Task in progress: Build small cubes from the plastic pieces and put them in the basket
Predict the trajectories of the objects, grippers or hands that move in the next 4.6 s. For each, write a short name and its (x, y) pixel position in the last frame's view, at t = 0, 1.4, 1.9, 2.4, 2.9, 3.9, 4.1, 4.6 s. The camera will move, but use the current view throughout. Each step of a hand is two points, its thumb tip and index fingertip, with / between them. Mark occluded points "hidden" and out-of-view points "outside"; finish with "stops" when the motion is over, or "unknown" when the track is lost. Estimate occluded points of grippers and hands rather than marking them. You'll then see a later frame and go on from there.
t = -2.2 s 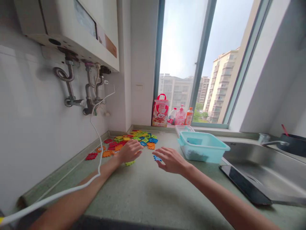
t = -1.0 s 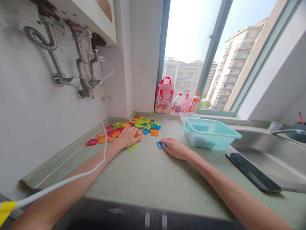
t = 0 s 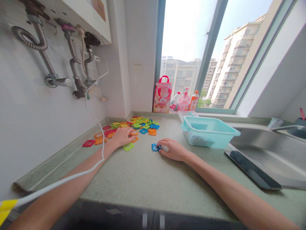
blue plastic piece stack: (155, 148) (159, 140) (160, 137) (151, 150) stops
pair of blue plastic pieces: (154, 127) (154, 127) (154, 127) (154, 127) (154, 127) (154, 127) (157, 127) (164, 136)
left hand: (135, 136)/(134, 132) (136, 137)/(142, 135) (153, 148)/(154, 143) (143, 139)/(145, 139) (139, 129)/(139, 127) (139, 131)/(136, 131) (141, 133)/(138, 134) (138, 133)/(136, 133)
right hand: (161, 150)/(156, 147) (161, 144)/(159, 138) (161, 141)/(161, 135) (153, 155)/(150, 150) (154, 157)/(152, 149) (162, 131)/(157, 125) (161, 130)/(158, 128) (165, 139)/(167, 137)

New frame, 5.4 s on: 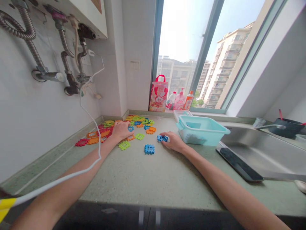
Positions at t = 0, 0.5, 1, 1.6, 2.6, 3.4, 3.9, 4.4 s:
blue plastic piece: (131, 129) (149, 145) hidden hidden hidden hidden hidden hidden
pair of blue plastic pieces: (163, 138) (162, 139) (162, 137) (151, 143) (163, 140) (160, 136) (154, 144) hidden
left hand: (133, 131)/(130, 126) (153, 152)/(151, 145) (150, 150)/(148, 145) (152, 150)/(148, 144) (151, 150)/(148, 144) (152, 150)/(149, 144) (153, 151)/(151, 146) (149, 151)/(142, 150)
right hand: (163, 142)/(159, 137) (163, 142)/(159, 137) (162, 139)/(160, 134) (154, 148)/(152, 144) (165, 138)/(159, 137) (160, 140)/(159, 135) (156, 148)/(154, 144) (161, 142)/(163, 149)

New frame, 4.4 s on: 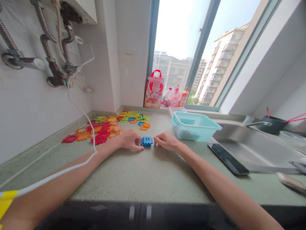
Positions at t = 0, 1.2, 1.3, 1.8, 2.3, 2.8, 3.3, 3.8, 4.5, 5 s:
blue plastic piece: (141, 123) (141, 123) (141, 123) (140, 123) (143, 128) (137, 127) (139, 130) (146, 128) (148, 134) (147, 139)
orange plastic piece: hidden hidden hidden (143, 128) (145, 133) (157, 128) (156, 128) hidden hidden (157, 128)
left hand: (142, 147)/(135, 145) (138, 133)/(142, 128) (138, 132)/(141, 126) (139, 132)/(142, 124) (139, 132)/(144, 128) (137, 130)/(138, 129) (140, 132)/(141, 130) (143, 124)/(143, 128) (140, 125)/(141, 128) (138, 127)/(138, 129)
right hand: (155, 138)/(156, 145) (156, 138)/(154, 138) (156, 138)/(153, 135) (153, 135)/(145, 129) (153, 135)/(145, 130) (156, 132)/(156, 125) (156, 133)/(155, 125) (150, 132)/(148, 122) (151, 140)/(148, 132) (148, 146)/(144, 132)

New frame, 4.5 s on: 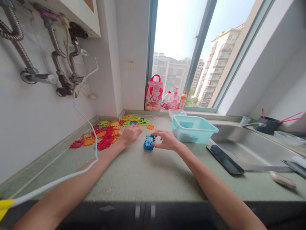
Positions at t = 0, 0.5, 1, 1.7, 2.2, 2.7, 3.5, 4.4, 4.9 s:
blue plastic piece stack: (148, 146) (148, 146) (148, 146) (152, 139) (190, 122) (186, 125) stops
blue plastic piece cluster: hidden hidden hidden hidden hidden hidden (141, 121) (148, 137) (153, 136)
left hand: (142, 131)/(143, 133) (140, 132)/(141, 134) (138, 131)/(138, 133) (138, 132)/(138, 133) (140, 134)/(140, 135) (139, 135)/(138, 136) (139, 124)/(135, 124) (156, 138)/(153, 139) (123, 127)/(119, 125)
right hand: (153, 145)/(150, 137) (151, 150)/(146, 136) (149, 151)/(143, 142) (153, 143)/(147, 135) (187, 122)/(189, 117) (186, 126)/(187, 124) (161, 136)/(157, 137) (153, 144)/(149, 133) (155, 142)/(154, 130)

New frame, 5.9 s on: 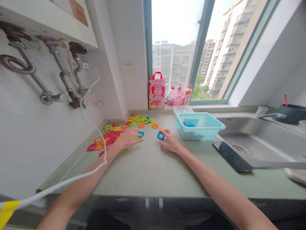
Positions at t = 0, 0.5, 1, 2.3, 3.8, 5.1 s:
blue plastic piece cluster: (161, 135) (162, 133) (161, 133) (150, 144) (153, 145) (154, 146)
blue plastic piece: (141, 134) (151, 144) (149, 144) (150, 147) stops
left hand: (142, 140)/(142, 137) (149, 144)/(152, 143) (147, 143)/(150, 142) (152, 121)/(149, 118) (150, 145)/(151, 144) (147, 151)/(151, 144)
right hand: (162, 141)/(158, 131) (163, 139)/(160, 127) (163, 138)/(160, 128) (152, 149)/(151, 144) (157, 147)/(154, 142) (157, 149)/(154, 143)

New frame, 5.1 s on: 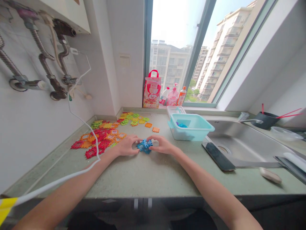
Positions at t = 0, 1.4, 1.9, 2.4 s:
blue plastic piece cluster: (146, 145) (143, 147) (144, 146) (176, 115)
left hand: (138, 151)/(143, 143) (141, 152)/(145, 138) stops
right hand: (149, 149)/(146, 143) (147, 153)/(142, 146) (146, 153)/(142, 145) (177, 121)/(177, 114)

